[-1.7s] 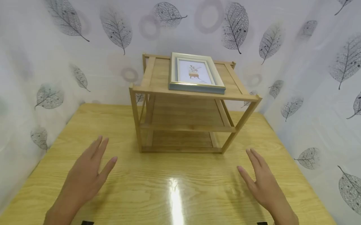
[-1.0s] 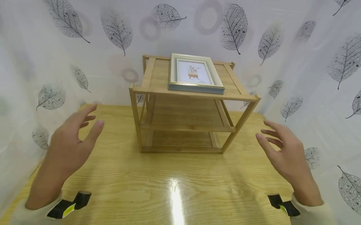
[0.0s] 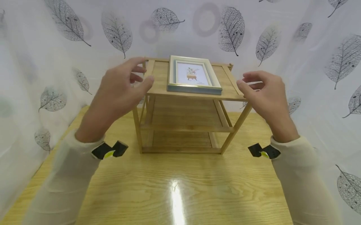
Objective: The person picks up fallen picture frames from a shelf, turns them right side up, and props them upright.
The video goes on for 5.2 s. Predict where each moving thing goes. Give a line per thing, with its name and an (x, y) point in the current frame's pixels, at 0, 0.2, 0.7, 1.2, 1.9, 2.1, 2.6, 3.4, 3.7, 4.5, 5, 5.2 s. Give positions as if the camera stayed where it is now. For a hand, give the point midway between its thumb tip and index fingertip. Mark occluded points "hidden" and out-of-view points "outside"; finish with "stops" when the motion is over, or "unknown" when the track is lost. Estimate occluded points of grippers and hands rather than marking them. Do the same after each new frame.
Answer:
cream and blue picture frame: (192, 74) (192, 74) (192, 74) (192, 74) (193, 73) (192, 72) (195, 67) (196, 62) (196, 58) (197, 52) (198, 48) (199, 47)
left hand: (150, 68) (159, 67) (170, 76) (170, 80) (167, 80) (168, 80) (169, 76) (178, 69) (178, 67) (173, 62) stops
right hand: (240, 79) (231, 78) (219, 81) (215, 81) (214, 81) (214, 80) (216, 77) (215, 73) (216, 71) (217, 69) stops

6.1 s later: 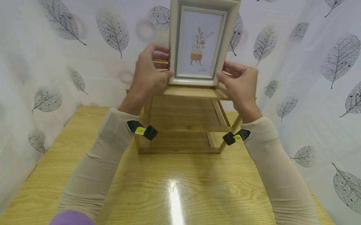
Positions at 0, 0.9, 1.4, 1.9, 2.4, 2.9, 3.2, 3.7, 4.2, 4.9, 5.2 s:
cream and blue picture frame: (199, 44) (200, 45) (201, 46) (200, 45) (203, 46) (204, 46) (205, 45) (206, 45) (207, 45) (204, 43) (201, 43)
left hand: (171, 62) (174, 63) (176, 66) (178, 66) (182, 67) (183, 68) (184, 68) (187, 69) (195, 65) stops
right hand: (218, 68) (218, 68) (218, 66) (209, 68) (197, 71) (190, 73) (191, 73) (191, 72) (192, 71) (190, 72) (188, 71)

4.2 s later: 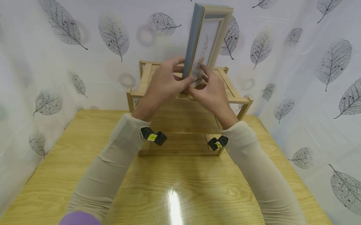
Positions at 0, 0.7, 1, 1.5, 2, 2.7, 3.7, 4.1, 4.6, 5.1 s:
cream and blue picture frame: (204, 49) (202, 48) (199, 48) (197, 47) (198, 47) (200, 48) (199, 48) (198, 48) (195, 48) (194, 47)
left hand: (193, 69) (195, 70) (194, 69) (196, 69) (196, 70) (194, 68) (192, 68) (188, 69) (184, 68) (184, 70)

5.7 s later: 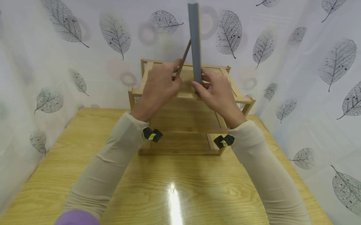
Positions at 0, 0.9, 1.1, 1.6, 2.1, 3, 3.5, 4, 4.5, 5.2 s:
left hand: (181, 69) (177, 67) (176, 67) (188, 67) (198, 74) (199, 76) (197, 75) (197, 75) (193, 73) (189, 71)
right hand: (192, 78) (191, 78) (191, 78) (191, 77) (192, 77) (199, 81) (197, 80) (198, 81) (194, 81) (204, 77)

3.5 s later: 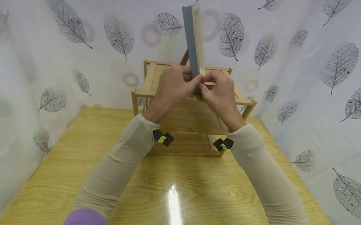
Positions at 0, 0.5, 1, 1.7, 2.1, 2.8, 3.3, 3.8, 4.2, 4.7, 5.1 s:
cream and blue picture frame: (195, 48) (197, 48) (196, 48) (196, 49) (196, 49) (198, 49) (199, 49) (201, 50) stops
left hand: (200, 76) (200, 77) (196, 74) (192, 72) (189, 71) (185, 74) (182, 75) (177, 75) (175, 74) (174, 74) (176, 69)
right hand: (200, 82) (201, 82) (197, 83) (207, 78) (211, 75) (213, 75) (212, 76) (218, 77) (221, 78) stops

